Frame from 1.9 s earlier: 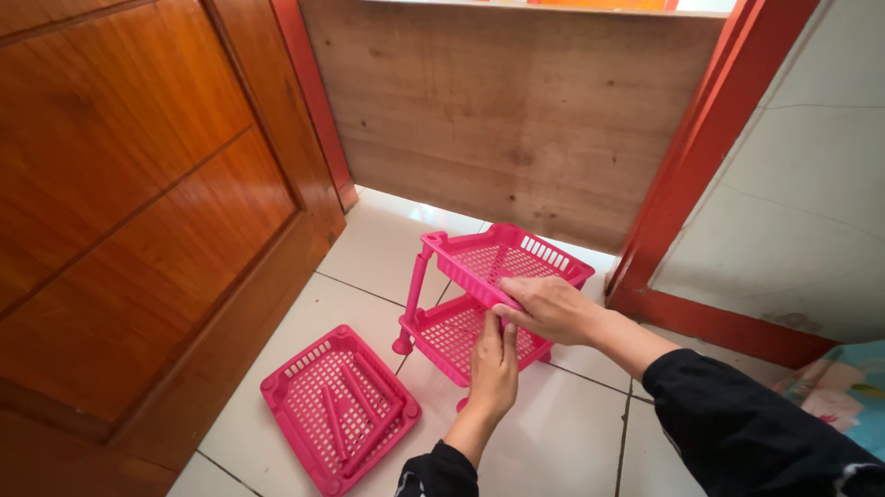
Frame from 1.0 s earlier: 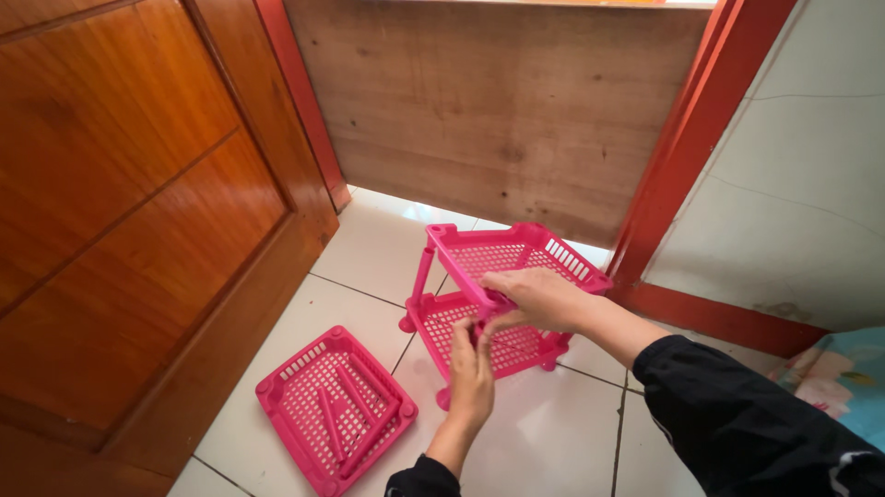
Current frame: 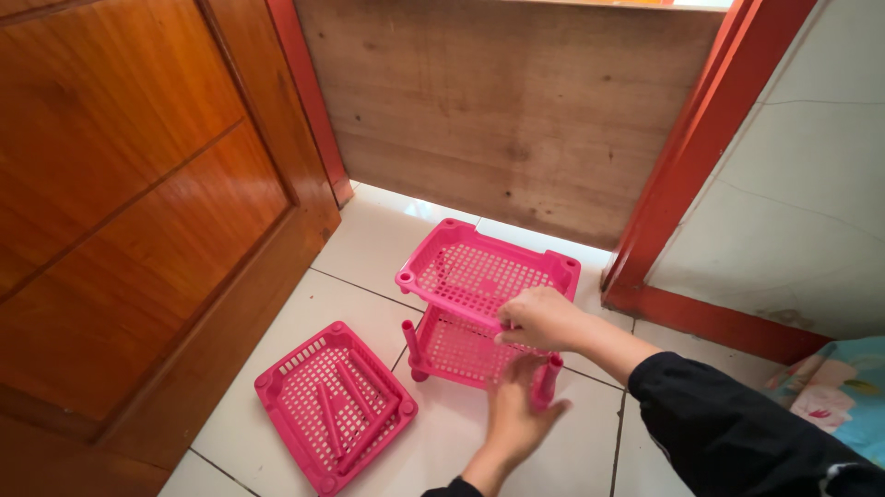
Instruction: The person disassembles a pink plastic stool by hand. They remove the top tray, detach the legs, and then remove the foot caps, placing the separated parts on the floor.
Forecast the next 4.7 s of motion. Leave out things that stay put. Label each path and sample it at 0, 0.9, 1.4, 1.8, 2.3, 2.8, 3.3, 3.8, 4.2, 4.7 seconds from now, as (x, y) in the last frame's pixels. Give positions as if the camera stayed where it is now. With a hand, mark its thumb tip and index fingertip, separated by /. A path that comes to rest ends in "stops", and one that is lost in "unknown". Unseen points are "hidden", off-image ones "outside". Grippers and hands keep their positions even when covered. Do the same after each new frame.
pink perforated tray: (487, 279) (515, 260) (519, 273) (521, 280) (485, 250) (310, 321) (337, 383) stops
pink perforated tray with feet: (477, 349) (500, 336) (482, 347) (478, 349) (477, 354) (477, 354) (477, 354) (482, 347) (477, 332) (515, 340)
pink plastic leg tube: (548, 380) (537, 371) (531, 366) (519, 376) (506, 390) (506, 390) (506, 390) (507, 387) (499, 340) (525, 321)
pink plastic leg tube: (528, 257) (529, 243) (553, 266) (555, 271) (544, 275) (533, 280) (533, 280) (541, 281) (540, 262) (607, 290)
pink plastic leg tube: (441, 269) (451, 248) (471, 242) (475, 245) (463, 256) (463, 256) (463, 256) (465, 259) (463, 256) (526, 262)
pink plastic leg tube: (412, 342) (454, 346) (428, 343) (421, 343) (413, 349) (413, 349) (413, 349) (417, 349) (406, 317) (443, 297)
pink plastic foot cap: (419, 374) (430, 379) (436, 381) (428, 375) (419, 382) (419, 382) (419, 382) (419, 384) (420, 374) (442, 360)
pink plastic foot cap: (525, 386) (498, 418) (498, 418) (498, 418) (498, 418) (498, 418) (498, 418) (498, 418) (509, 398) (526, 411)
left hand: (559, 401)/(535, 353) (461, 361)/(445, 345) (529, 358)/(523, 339) (523, 362)/(525, 353) (440, 333)/(459, 311) (333, 378)/(335, 368) (355, 430)/(348, 427) (427, 409)/(408, 416) (520, 392)/(496, 363) (536, 385)/(518, 364)
right hand: (502, 342)/(513, 331) (529, 337)/(535, 320) (498, 348)/(520, 334) (508, 354)/(520, 338) (500, 322)/(513, 318) (450, 346)/(430, 317) (488, 336)/(465, 315) (523, 391)/(513, 382) (493, 307)/(485, 321) (535, 272)/(519, 308)

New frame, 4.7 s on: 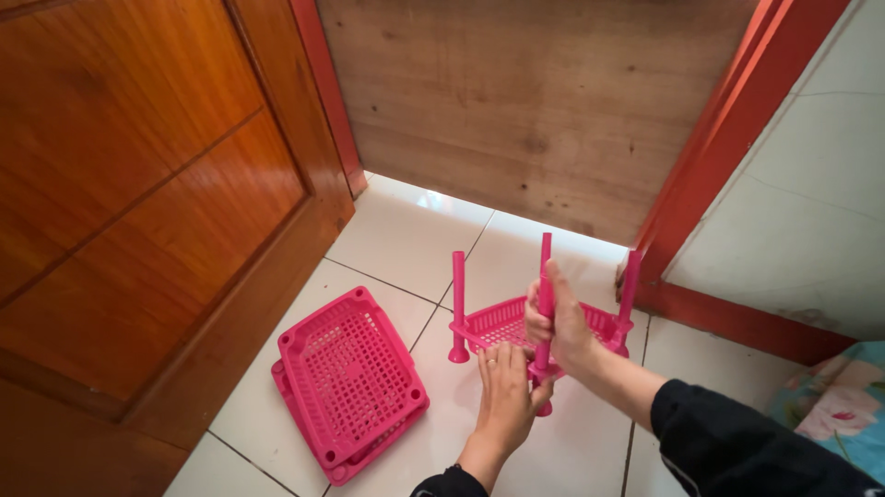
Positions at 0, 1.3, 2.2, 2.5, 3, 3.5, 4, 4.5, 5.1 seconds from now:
pink perforated tray with feet: (532, 334) (543, 336) (527, 352) (518, 353) (529, 348) (503, 334) (511, 331) (512, 336) (509, 352)
pink plastic leg tube: (545, 315) (520, 317) (368, 424) stops
pink plastic leg tube: (629, 286) (621, 276) (588, 309) (589, 296) (618, 314) (583, 319) (593, 314) (594, 308) (570, 313)
pink plastic leg tube: (545, 255) (540, 263) (528, 273) (530, 273) (560, 269) (563, 266) (572, 262) (577, 279) (581, 280)
pink plastic leg tube: (459, 289) (450, 306) (432, 304) (434, 308) (447, 297) (443, 266) (448, 262) (459, 272) (454, 276)
pink plastic foot cap: (458, 352) (464, 365) (434, 373) (439, 368) hidden hidden hidden hidden hidden
pink plastic foot cap: (542, 406) (535, 413) (501, 436) (498, 430) (465, 399) (436, 371) (441, 371) (442, 370) (440, 391)
left hand: (552, 380)/(535, 358) (539, 387)/(522, 367) (507, 417)/(494, 393) (504, 410)/(490, 388) (486, 400)/(485, 373) (551, 386)/(539, 355) (558, 377)/(552, 363) (560, 374)/(553, 363) (547, 410)/(545, 397)
right hand: (554, 265)/(537, 302) (523, 290)/(503, 298) (420, 347)/(392, 336) (541, 260)/(544, 238) (601, 274)/(606, 292) (576, 281)/(574, 298) (579, 275)/(600, 302) (589, 285)/(581, 302) (563, 292)/(552, 293)

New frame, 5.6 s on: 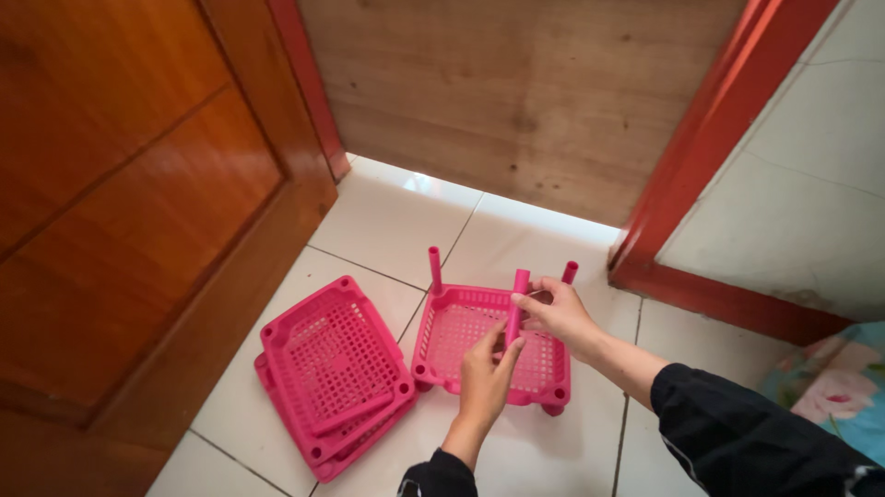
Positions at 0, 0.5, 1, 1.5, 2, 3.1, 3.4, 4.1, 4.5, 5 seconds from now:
pink perforated tray with feet: (492, 348) (492, 348) (490, 357) (500, 321) (529, 316) (521, 330) (517, 342) (515, 348) (512, 343) (502, 316)
pink plastic leg tube: (516, 309) (351, 343) (300, 386) stops
pink plastic leg tube: (568, 275) (568, 275) (573, 299) (582, 280) (613, 279) (607, 281) (574, 292) (379, 314) (359, 347) (340, 384)
pink plastic leg tube: (436, 269) (436, 269) (441, 272) (463, 234) (501, 223) (515, 238) (523, 248) (517, 249) (519, 248) (542, 234)
pink plastic foot cap: (423, 385) (423, 385) (426, 361) (429, 335) hidden hidden hidden (440, 320) (443, 318) hidden
left hand: (519, 342)/(511, 322) (360, 365)/(344, 361) (518, 392)/(502, 365) (539, 384)/(543, 368) (549, 396)/(558, 375) (522, 403)/(540, 397) (524, 427)/(533, 408) (390, 337)/(377, 331) (371, 361)/(354, 361) (472, 339)/(458, 320)
right hand: (518, 295)/(520, 295) (571, 267)/(590, 236) (566, 301)/(575, 287) (569, 271)/(571, 277) (584, 245)/(601, 274) (616, 225)/(607, 267) (586, 246)/(569, 265) (552, 301)/(565, 293) (561, 365)/(559, 355) (550, 351)/(549, 351)

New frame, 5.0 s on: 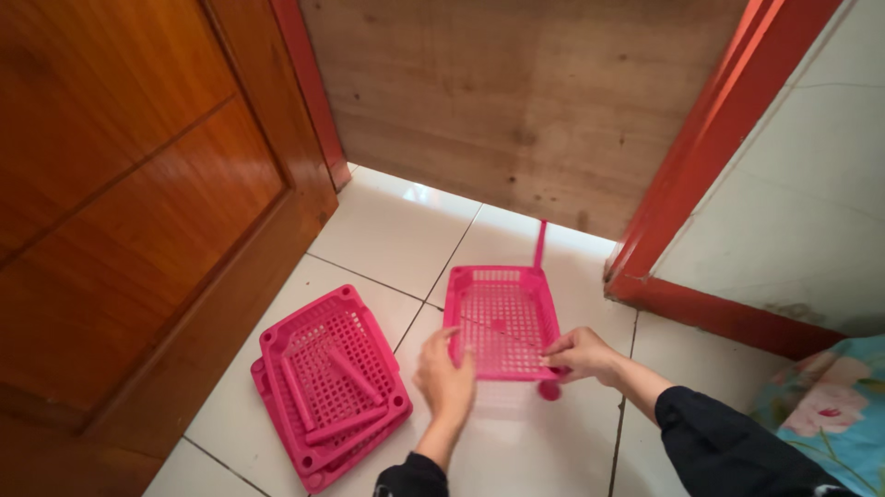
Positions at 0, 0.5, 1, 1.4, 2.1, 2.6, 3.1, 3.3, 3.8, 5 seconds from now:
pink perforated tray with feet: (499, 324) (508, 304) (508, 304) (516, 293) (486, 306) (494, 313) (509, 317) (511, 318) (491, 317) (519, 317)
pink plastic leg tube: (539, 244) (586, 251) (599, 250) (619, 238) (584, 233) (526, 232) (391, 359) (297, 386) stops
pink plastic foot cap: hidden (581, 304) (592, 307) (611, 304) (590, 307) (593, 314) (596, 321) (600, 322) hidden (543, 281)
left hand: (469, 347)/(455, 328) (491, 344)/(473, 346) (465, 357)/(465, 355) (451, 348)/(462, 349) (422, 367)/(439, 364) (441, 372)/(452, 368) (449, 378)/(464, 380) (451, 381)/(466, 386) (448, 374)/(470, 369) (512, 322)/(497, 280)
right hand: (546, 360)/(545, 360) (520, 350)/(515, 347) (591, 258)/(619, 252) (594, 220)/(600, 258) (568, 208)/(581, 247) (525, 232)/(512, 216) (382, 367)/(365, 348) (372, 355)/(350, 332) (516, 232)/(524, 216) (550, 236)/(539, 267)

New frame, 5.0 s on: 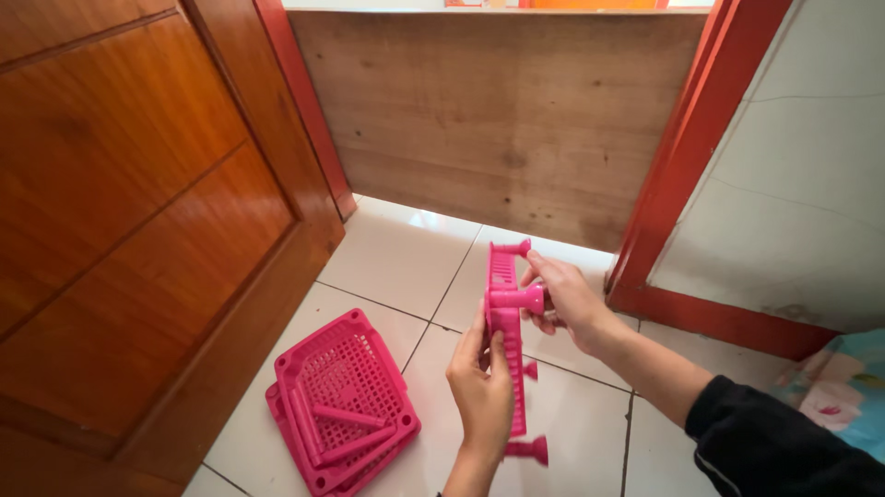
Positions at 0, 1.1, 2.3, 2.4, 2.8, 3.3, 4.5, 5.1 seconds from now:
pink perforated tray with feet: (506, 331) (518, 344) (468, 314) (457, 314) (520, 349) (461, 316) (521, 366) (479, 337)
pink plastic foot cap: (530, 298) (534, 309) (538, 311) (529, 314) (538, 318) (521, 314) (529, 323) (557, 312)
pink plastic foot cap: (519, 248) (520, 248) (474, 229) (466, 225) (517, 254) (468, 230) (510, 276) (469, 260)
left hand: (502, 337)/(486, 300) (518, 352)/(498, 308) (505, 352)/(497, 315) (503, 355)/(497, 315) (519, 357)/(503, 320) (498, 352)/(492, 316) (514, 366)/(497, 325) (485, 357)/(469, 323)
right hand: (532, 257)/(525, 286) (534, 292)/(537, 302) (532, 271)/(531, 310) (523, 276)/(529, 310) (538, 286)/(538, 310) (520, 293)/(517, 315) (526, 293)/(534, 311) (553, 312)/(546, 308)

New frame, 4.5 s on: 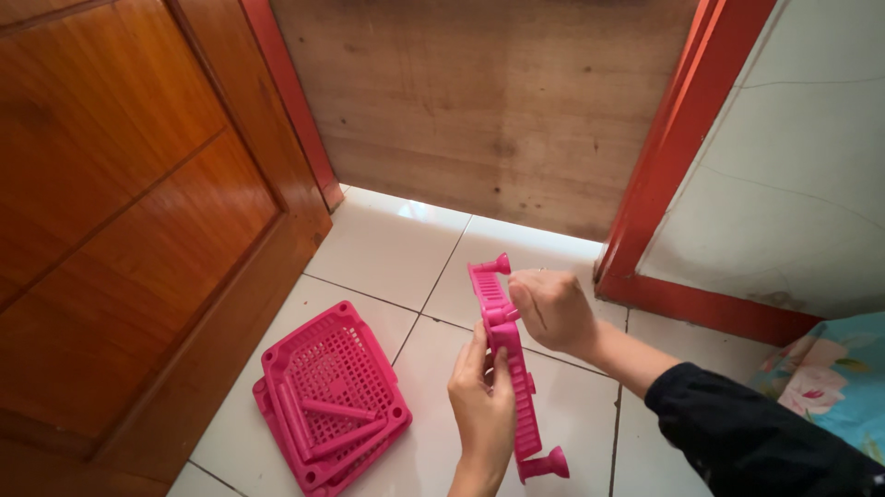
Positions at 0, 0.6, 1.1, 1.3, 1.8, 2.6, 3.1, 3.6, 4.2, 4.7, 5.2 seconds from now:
pink perforated tray with feet: (509, 356) (466, 327) (490, 327) (492, 328) (490, 317) (488, 325) (492, 309) (506, 322) (518, 332) (451, 281) (496, 316)
pink plastic foot cap: (519, 313) (545, 301) (570, 373) (571, 388) stops
pink plastic foot cap: (498, 264) (456, 248) (485, 246) (490, 246) (505, 245) (499, 258) (519, 285) (529, 292) (526, 286) (519, 293) (528, 290)
left hand: (502, 356)/(485, 314) (473, 347)/(456, 313) (495, 345)/(481, 312) (496, 347)/(483, 314) (497, 364)/(489, 334) (487, 319)/(462, 284) (503, 340)/(470, 284) (511, 343)/(482, 283) (508, 341)/(479, 286) (502, 336)/(489, 285) (514, 343)/(488, 288)
right hand: (515, 281)/(523, 300) (541, 300)/(534, 296) (577, 374)/(568, 371) (587, 394)/(569, 391) (565, 262)/(544, 277) (513, 255)/(499, 249) (519, 243)/(517, 276) (533, 252)/(532, 276) (519, 263)/(530, 276) (520, 251)/(518, 291) (540, 253)/(531, 286)

